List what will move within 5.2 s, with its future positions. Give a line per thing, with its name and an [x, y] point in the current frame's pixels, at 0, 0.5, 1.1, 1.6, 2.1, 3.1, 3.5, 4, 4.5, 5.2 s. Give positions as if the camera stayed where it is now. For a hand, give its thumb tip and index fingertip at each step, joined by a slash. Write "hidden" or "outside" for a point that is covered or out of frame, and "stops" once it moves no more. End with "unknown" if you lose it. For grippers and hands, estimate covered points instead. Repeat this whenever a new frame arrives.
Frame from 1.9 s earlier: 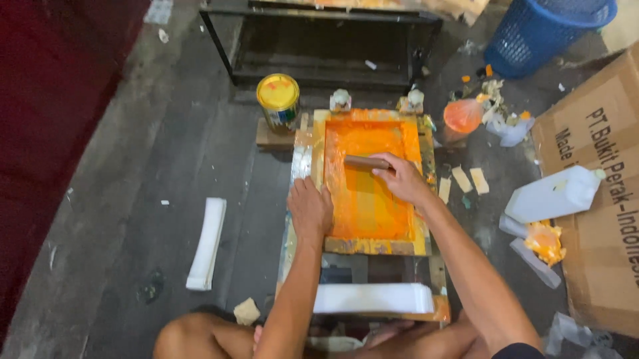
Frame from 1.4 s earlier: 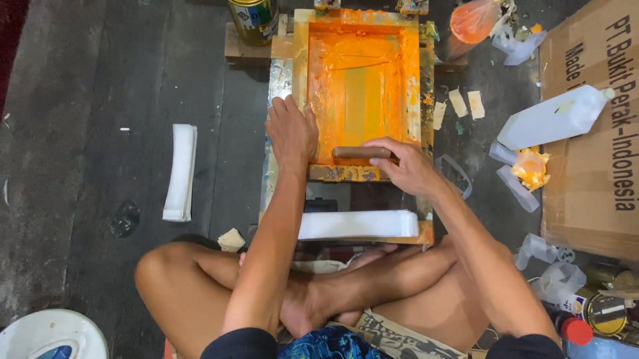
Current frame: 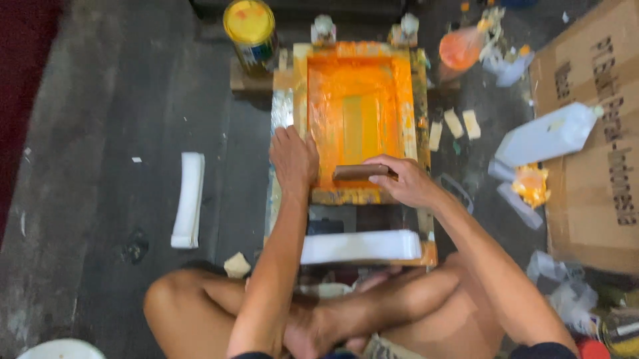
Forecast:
wooden squeegee: [361, 173] [363, 138] [363, 188] [407, 160] [423, 152] stops
wooden printing screen with orange ink: [354, 122] [354, 122] [354, 122] [354, 122] [354, 122] [372, 90] [370, 86] [362, 108] [354, 128] [362, 123]
translucent white strip: hidden hidden hidden hidden hidden [357, 168] [351, 185] [366, 258] [410, 241] [169, 199]
left hand: [310, 135]/[297, 133] [316, 155]/[303, 153] [311, 145]/[298, 142] [311, 148]/[296, 143] [320, 225]/[298, 195] [308, 122]/[275, 105] [307, 119]/[274, 103] [312, 173]/[281, 151] [312, 219]/[290, 198] [173, 214]/[173, 214]
right hand: [373, 177]/[365, 166] [372, 150]/[367, 136] [374, 195]/[368, 182] [408, 183]/[418, 175] [421, 204]/[441, 191] [356, 232]/[360, 212] [352, 232]/[360, 218] [392, 268]/[386, 263] [400, 248]/[405, 232] [171, 209]/[184, 197]

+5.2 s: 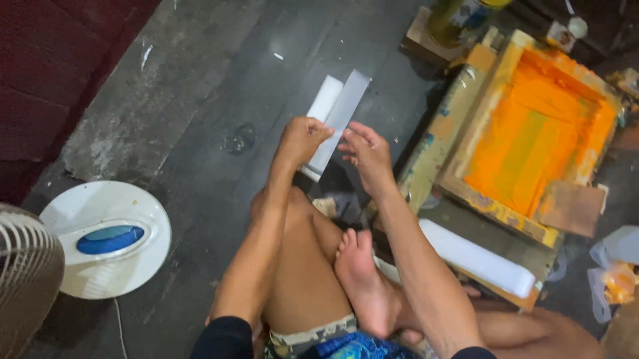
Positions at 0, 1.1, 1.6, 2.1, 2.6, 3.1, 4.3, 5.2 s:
wooden printing screen with orange ink: [534, 135] [534, 135] [534, 135] [534, 135] [534, 135] [534, 135] [534, 135] [621, 139]
translucent white strip: [338, 120] [323, 110] hidden hidden hidden hidden hidden hidden
translucent white strip: hidden hidden hidden [492, 276] [514, 285] [557, 303] [573, 283] [557, 214]
left hand: [330, 134]/[324, 133] [314, 109]/[313, 119] [419, 169]/[426, 162] [470, 265]/[479, 254] [502, 274]/[501, 268] [521, 264]/[513, 254] [495, 239]/[501, 214] [629, 181]/[609, 146]
right hand: [346, 132]/[352, 126] [324, 128]/[330, 125] [465, 191]/[471, 180] [512, 285]/[528, 276] [525, 291]/[545, 281] [612, 329]/[612, 322] [621, 336]/[637, 325] [550, 274]/[548, 259]

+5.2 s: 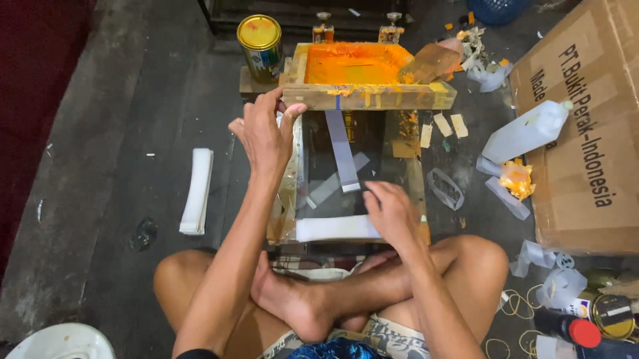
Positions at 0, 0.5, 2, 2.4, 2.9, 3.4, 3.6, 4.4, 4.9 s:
wooden squeegee: [429, 64] [429, 64] [429, 64] [429, 64] [429, 64] [394, 156] [373, 122] [351, 162] [355, 131]
wooden printing screen with orange ink: [361, 76] [363, 76] [363, 77] [357, 86] [351, 110] [345, 102] stops
left hand: [308, 105]/[285, 91] [306, 102]/[285, 87] [305, 104]/[285, 89] [305, 140]/[289, 131] [305, 184]/[294, 170] [310, 139]/[294, 135] [311, 134]/[297, 132] [308, 127]/[295, 121] [310, 125]/[297, 123]
right hand: [367, 195]/[364, 185] [337, 194]/[348, 175] [336, 193]/[349, 174] [348, 212]/[345, 198] [353, 209]/[347, 195] [386, 168]/[400, 172] [373, 136]/[382, 124] [363, 176]/[353, 164] [364, 143]/[359, 132]

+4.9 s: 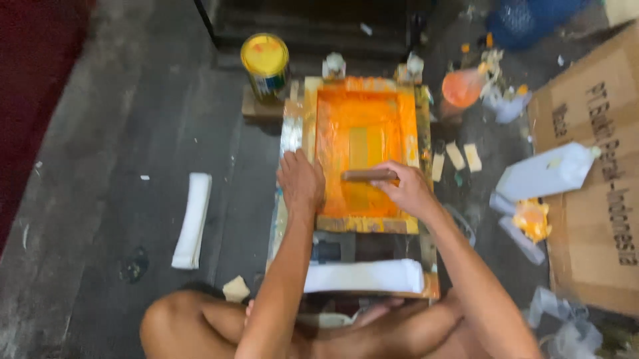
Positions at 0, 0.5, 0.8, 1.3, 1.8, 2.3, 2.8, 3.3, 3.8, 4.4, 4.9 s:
wooden squeegee: [368, 176] [357, 175] [354, 195] [373, 140] [368, 185] [368, 199] [370, 143] [362, 192] [363, 121] [359, 184] [367, 126]
left hand: [318, 161]/[304, 156] [314, 160]/[300, 157] [314, 154]/[299, 147] [320, 165]/[305, 159] [317, 155]/[302, 150] [315, 157]/[301, 151] [320, 164]/[306, 159] [315, 155]/[299, 147] [317, 162]/[304, 157] [312, 151]/[299, 144] [317, 158]/[303, 154]
right hand: [377, 183]/[371, 172] [368, 185]/[365, 173] [366, 202]/[367, 193] [375, 154]/[374, 143] [375, 194]/[372, 186] [374, 208]/[373, 201] [374, 158]/[371, 149] [371, 203]/[368, 195] [367, 141]/[368, 130] [370, 200]/[368, 192] [369, 144]/[371, 134]

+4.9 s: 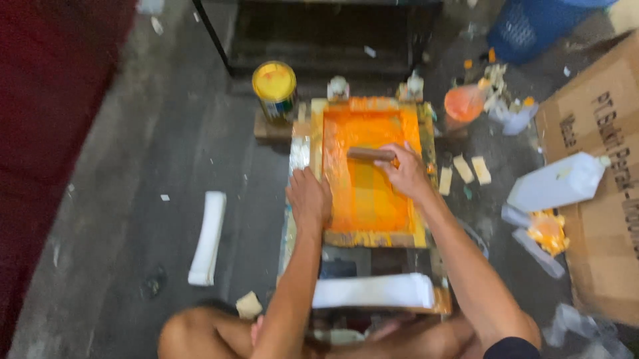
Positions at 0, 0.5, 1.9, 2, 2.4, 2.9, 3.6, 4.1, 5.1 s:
wooden squeegee: [371, 155] [373, 207] [369, 209] [369, 208] [373, 158] [368, 209] [368, 159] [367, 205] [364, 159]
left hand: [326, 178]/[312, 174] [324, 170]/[308, 163] [319, 163]/[305, 156] [319, 163]/[303, 155] [327, 183]/[314, 180] [320, 169]/[306, 165] [323, 175]/[310, 171] [320, 169]/[305, 162] [321, 170]/[306, 165]
right hand: [376, 163]/[378, 153] [380, 207]/[380, 201] [376, 213]/[376, 204] [375, 214]/[376, 204] [376, 167]/[376, 156] [378, 212]/[375, 205] [376, 166]/[373, 157] [377, 208]/[374, 201] [372, 168]/[373, 158]

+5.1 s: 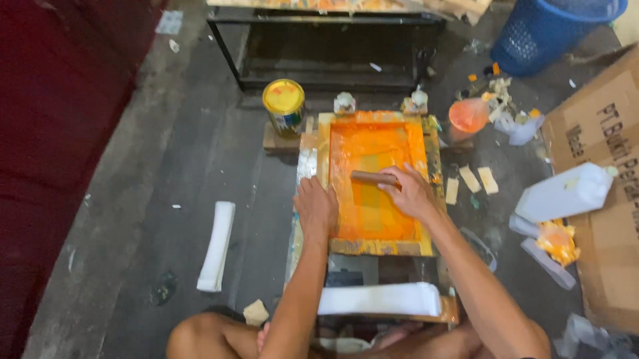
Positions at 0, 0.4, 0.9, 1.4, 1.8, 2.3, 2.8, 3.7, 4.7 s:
wooden squeegee: [374, 177] [377, 235] [379, 176] [372, 212] [371, 233] [367, 164] [368, 229] [371, 176] [369, 162]
right hand: [383, 187]/[383, 177] [386, 238]/[382, 231] [385, 186]/[383, 173] [383, 218]/[381, 209] [382, 238]/[376, 230] [377, 173]/[373, 163] [378, 235]/[374, 226] [382, 184]/[378, 174] [380, 172]/[375, 160]

